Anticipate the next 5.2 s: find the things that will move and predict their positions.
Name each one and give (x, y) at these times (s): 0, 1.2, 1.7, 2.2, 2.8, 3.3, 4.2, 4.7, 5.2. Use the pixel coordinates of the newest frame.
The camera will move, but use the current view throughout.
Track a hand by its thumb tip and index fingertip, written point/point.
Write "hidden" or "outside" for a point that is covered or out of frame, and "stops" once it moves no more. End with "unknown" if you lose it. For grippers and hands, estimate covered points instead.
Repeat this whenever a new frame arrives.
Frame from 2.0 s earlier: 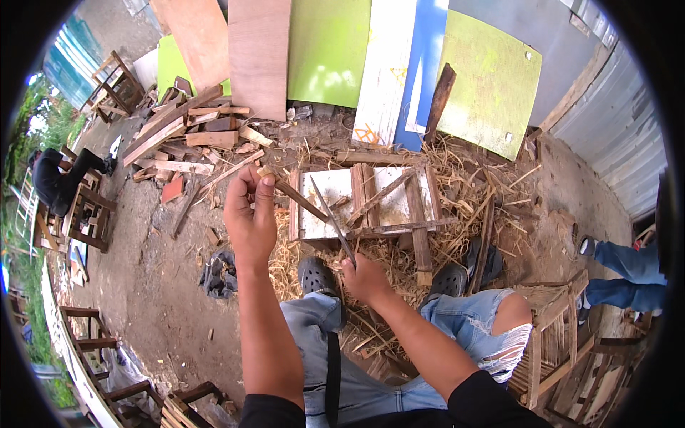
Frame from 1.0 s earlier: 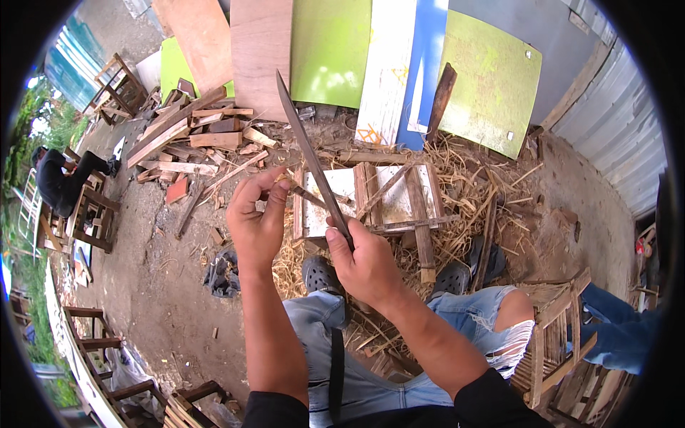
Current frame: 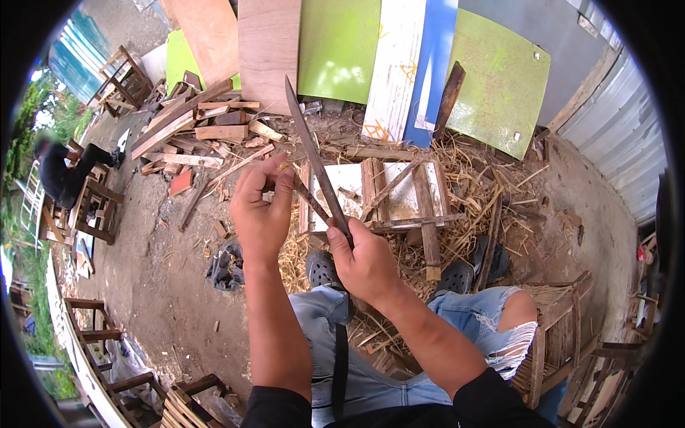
machete: (318, 169) (298, 174) (303, 183) (300, 170) (317, 199) (308, 208) (312, 219) (334, 226) (315, 221)
left hand: (287, 171)/(280, 157) (289, 180)/(281, 164) (289, 183)/(281, 167) (287, 184)/(279, 171) (287, 184)/(278, 169) (280, 187)/(269, 174) (271, 189)/(261, 178) (267, 185)/(258, 177) (260, 188)/(252, 183)
right hand: (330, 231)/(334, 230) (318, 233)/(330, 236) (320, 233)/(334, 237) (323, 238)/(330, 241) (339, 249)/(347, 248) (318, 249)/(324, 250) (323, 253)/(327, 255) (341, 261)/(348, 266) (335, 264)/(342, 266)

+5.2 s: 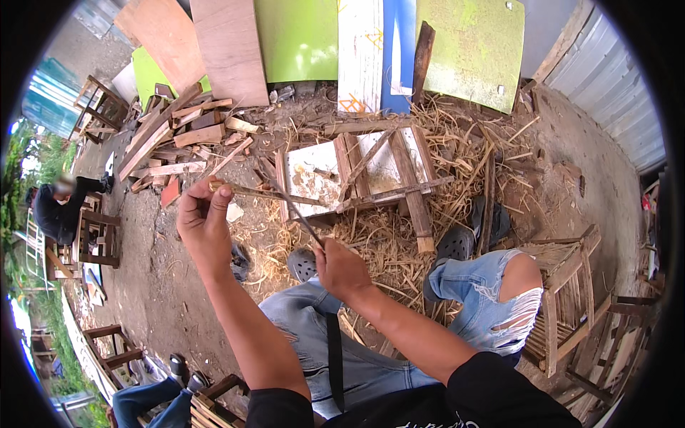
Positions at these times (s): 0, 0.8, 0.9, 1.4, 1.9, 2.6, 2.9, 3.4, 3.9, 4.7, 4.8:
machete: (294, 209) (293, 198) (288, 202) (307, 205) (325, 210) (290, 197) (306, 201) (322, 216) (333, 214) (317, 200) (308, 196)
thin whittled bamboo strip: (270, 195) (271, 195) (273, 194) (271, 195) (266, 194) (263, 191) (263, 192) (261, 195) (256, 195) (234, 177) (227, 170)
left hand: (224, 188)/(216, 185) (228, 191)/(219, 182) (232, 193)/(222, 183) (229, 191)/(220, 184) (230, 186)/(219, 183) (232, 181)/(224, 182) (233, 182)/(225, 181) (231, 180)/(222, 181) (227, 179)/(217, 184) (174, 193)/(183, 200) (172, 195)/(184, 207)
right hand: (321, 249)/(329, 249) (310, 233)/(320, 235) (304, 236)/(314, 236) (325, 238)/(335, 241) (342, 246)/(351, 250) (321, 245)/(331, 243) (338, 244)/(348, 246) (340, 252)/(350, 253) (348, 250)/(357, 252) (337, 252)/(346, 249) (327, 242)/(337, 234)

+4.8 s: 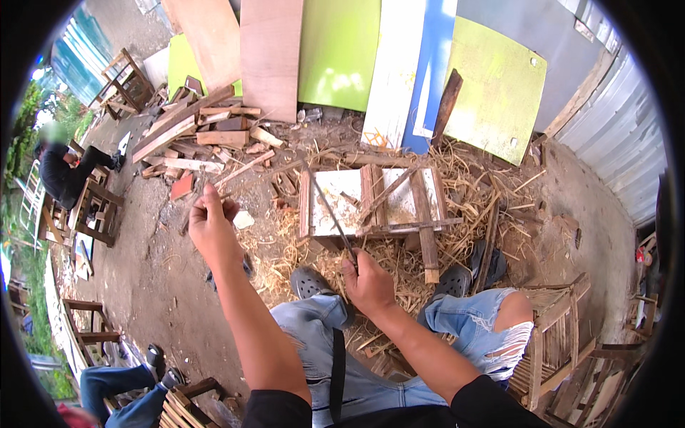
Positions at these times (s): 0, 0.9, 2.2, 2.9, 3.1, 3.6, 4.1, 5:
machete: (333, 216) (450, 134) (482, 153) (476, 156) (458, 171) (471, 162) (488, 163) (410, 177)
thin whittled bamboo strip: (268, 175) (386, 152) (326, 195) (331, 193) stops
thin dark bamboo strip: (410, 225) (410, 225) (410, 225) (416, 217) (417, 208) (426, 199) (442, 209) (404, 188)
left hand: (206, 186)/(215, 202) (343, 201)/(344, 195) (320, 236)/(305, 244) (367, 223)/(365, 214) (370, 217)/(367, 208) (373, 191)/(374, 187) (389, 216)/(371, 191) (393, 205)/(394, 209)
right hand: (345, 262)/(353, 255) (463, 181)/(469, 179) (488, 193)/(484, 203) (476, 202)/(479, 204) (464, 208)/(472, 204) (471, 205)/(474, 205) (487, 207)/(493, 202) (438, 220)/(437, 222)

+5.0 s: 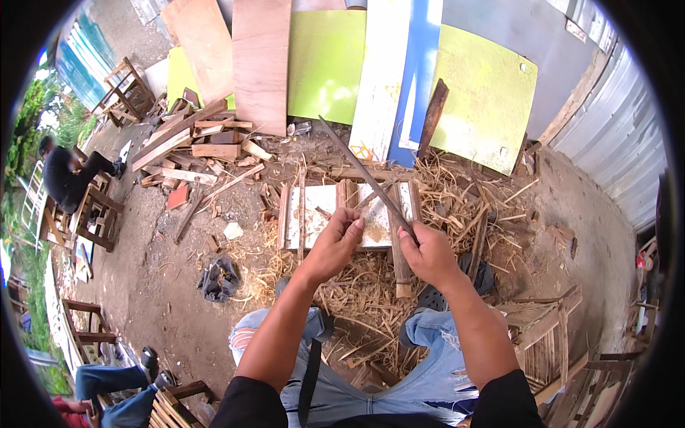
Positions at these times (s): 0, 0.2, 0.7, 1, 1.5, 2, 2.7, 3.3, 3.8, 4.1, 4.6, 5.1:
machete: (377, 188) (379, 193) (345, 220) (333, 238) (436, 191) (449, 182) (402, 191) (385, 198) (379, 200) (380, 196) (392, 213) (459, 189)
thin dark bamboo strip: (367, 200) (356, 215) (304, 230) (304, 220) (272, 193) (284, 221) stops
thin brown bamboo strip: (364, 199) (364, 199) (364, 199) (364, 199) (364, 199) (366, 193) (335, 198) (340, 211) (340, 218) (335, 214) (289, 184) (284, 205)
left hand: (358, 216)/(362, 220) (349, 219)/(347, 226) (301, 234)/(298, 234) (299, 217)/(296, 219) (284, 182)/(281, 186) (354, 209)/(351, 201) (355, 217)/(356, 213) (337, 204)/(350, 212) (336, 212)/(349, 217) (337, 211)/(349, 216) (298, 197)/(301, 207) (296, 223)/(286, 229)
right hand: (405, 231)/(405, 233) (401, 232)/(409, 238) (369, 258)/(377, 264) (348, 274)/(357, 281) (437, 239)/(432, 251) (446, 228)/(442, 242) (395, 249)/(399, 243) (393, 258)/(392, 253) (390, 260)/(387, 254) (388, 255)/(385, 248) (415, 251)/(415, 249) (459, 228)/(461, 232)

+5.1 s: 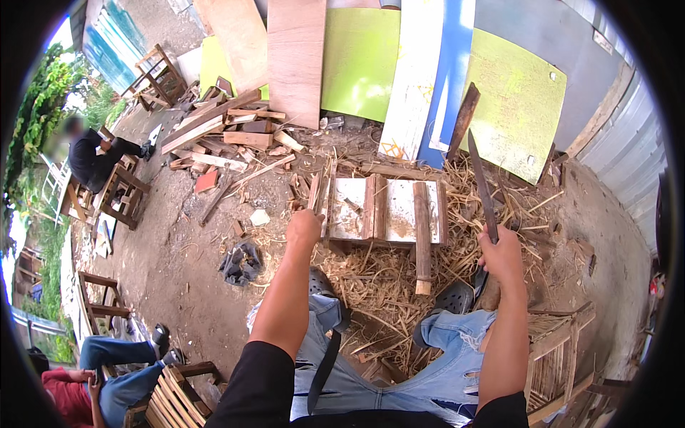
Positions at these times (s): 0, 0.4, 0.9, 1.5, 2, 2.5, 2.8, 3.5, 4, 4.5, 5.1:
machete: (485, 195) (486, 189) (485, 189) (492, 187) (487, 185) (468, 170) (472, 170) (426, 137) (424, 143) (430, 142) (440, 131)
wide bamboo slat: (423, 235) (423, 235) (423, 235) (441, 226) (484, 225) (475, 222) (428, 189) (418, 182) (426, 185) (432, 188) (426, 181)
left hand: (323, 217)/(313, 222) (359, 208)/(346, 198) (423, 184)/(405, 175) (411, 248)/(412, 245) (416, 260)/(427, 249) (437, 226)/(427, 210) (405, 192)/(395, 195) (411, 197)/(403, 196) (413, 202)/(406, 200) (415, 202)/(408, 200) (417, 197)/(409, 198)
right hand: (482, 234)/(484, 238) (482, 231)/(483, 230) (482, 229)/(482, 231) (485, 226)/(482, 228) (462, 216)/(464, 216) (447, 221)/(450, 213) (458, 218)/(459, 211) (434, 209)/(437, 204) (432, 215)/(435, 205) (434, 213)/(437, 218) (443, 201)/(444, 211)

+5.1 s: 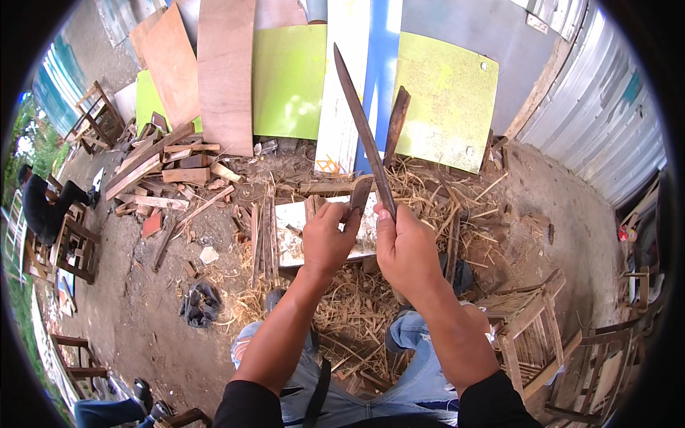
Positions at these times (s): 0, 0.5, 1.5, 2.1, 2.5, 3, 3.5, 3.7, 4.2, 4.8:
machete: (368, 144) (363, 147) (358, 145) (347, 150) (344, 153) (350, 194) (349, 174) (351, 174) (338, 172) (350, 146)
wide bamboo slat: (359, 200) (361, 203) (358, 200) (350, 196) (349, 196) (346, 207) (357, 193) (360, 191) (349, 204) (330, 210)
left hand: (356, 213)/(348, 215) (358, 214)/(350, 217) (356, 211)/(352, 204) (353, 212)/(340, 192) (296, 220)/(292, 190) (345, 187)/(337, 176) (356, 191)/(347, 187) (358, 191)/(349, 188) (343, 186)/(336, 183) (324, 190)/(314, 197)
right hand: (381, 214)/(384, 223) (377, 214)/(383, 226) (376, 203)/(381, 213) (363, 200)/(373, 210) (372, 210)/(379, 224) (361, 228)/(368, 232) (365, 228)/(369, 234) (368, 228)/(373, 232) (356, 234)/(363, 240) (357, 210)/(359, 218)

